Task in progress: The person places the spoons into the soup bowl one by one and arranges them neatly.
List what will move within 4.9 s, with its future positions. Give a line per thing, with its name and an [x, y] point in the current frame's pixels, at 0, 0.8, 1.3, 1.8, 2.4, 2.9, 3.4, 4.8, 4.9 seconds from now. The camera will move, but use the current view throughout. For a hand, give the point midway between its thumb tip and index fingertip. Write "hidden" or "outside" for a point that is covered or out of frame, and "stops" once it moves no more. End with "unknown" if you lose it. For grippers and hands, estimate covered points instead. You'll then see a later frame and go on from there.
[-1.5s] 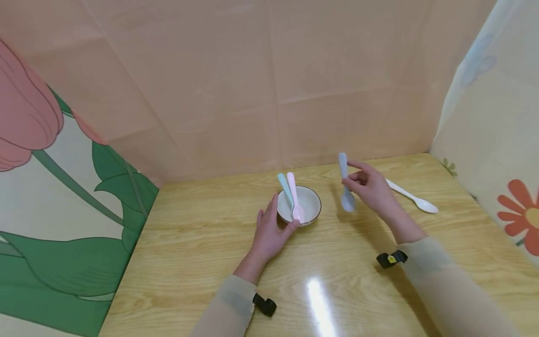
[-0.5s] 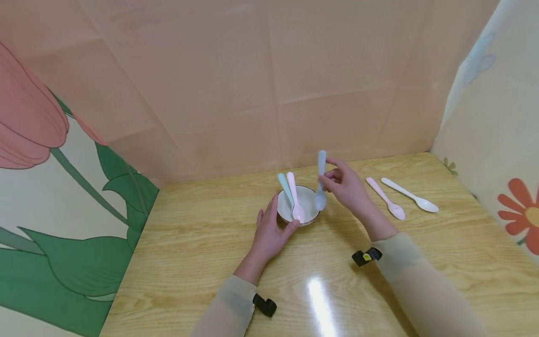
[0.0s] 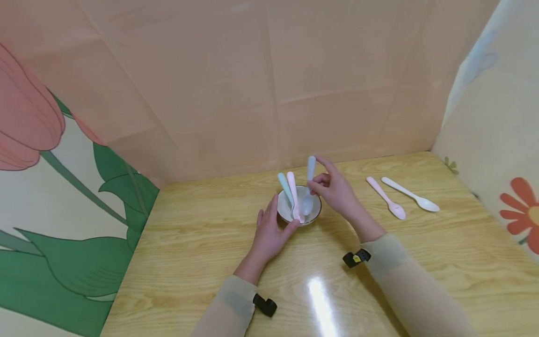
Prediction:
blue-gray plastic spoon: [309, 185] [303, 191] [301, 193] [300, 194] stops
right hand: [321, 169] [314, 174] [312, 177] [312, 179] [312, 181] [311, 184] [310, 188] [315, 185] [317, 184]

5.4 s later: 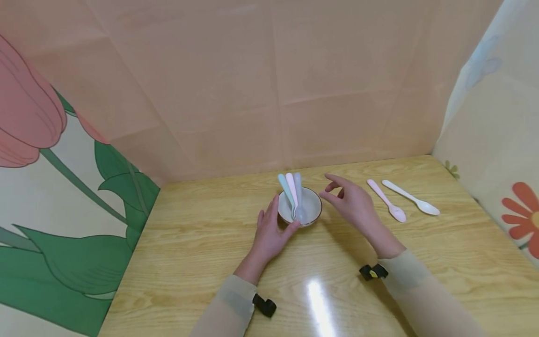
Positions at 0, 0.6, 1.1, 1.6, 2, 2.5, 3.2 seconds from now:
right hand: [333, 184] [357, 180] [373, 179] [385, 182] [390, 187] [391, 192] [393, 195]

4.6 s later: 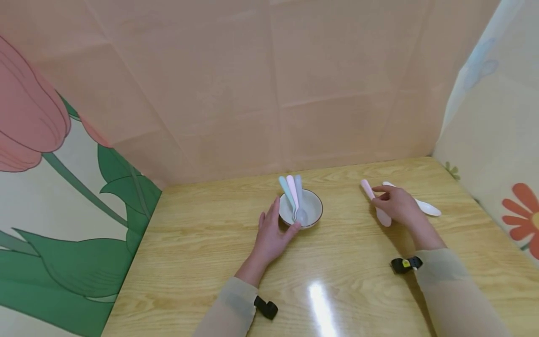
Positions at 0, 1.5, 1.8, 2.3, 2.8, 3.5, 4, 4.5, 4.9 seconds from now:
pink plastic spoon: [376, 202] [321, 191] [314, 191] [309, 194] [306, 196] stops
right hand: [383, 195] [333, 175] [329, 175] [324, 179] [319, 182] [317, 186] [317, 188] stops

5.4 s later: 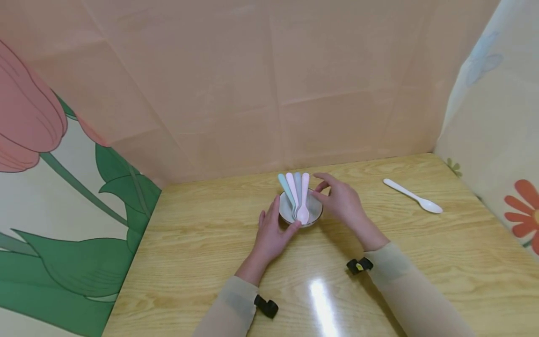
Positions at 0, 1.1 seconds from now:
right hand: [324, 184] [379, 174]

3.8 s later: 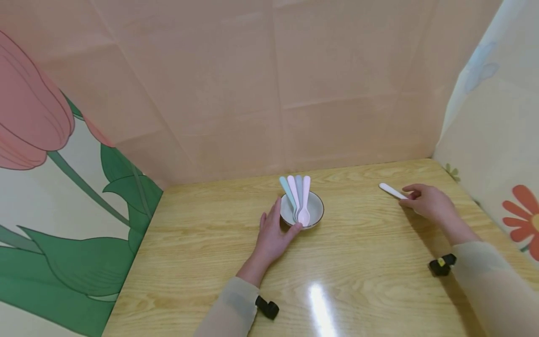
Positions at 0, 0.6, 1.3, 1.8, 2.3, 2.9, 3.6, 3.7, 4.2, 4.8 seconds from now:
white plastic spoon: [407, 199] [391, 195] [374, 195] [364, 193] [353, 192] [339, 189] [324, 187] [322, 188] [313, 195] [310, 196]
right hand: [413, 195] [398, 190] [380, 189] [371, 187] [360, 186] [348, 180] [337, 174] [335, 174] [327, 181] [324, 179]

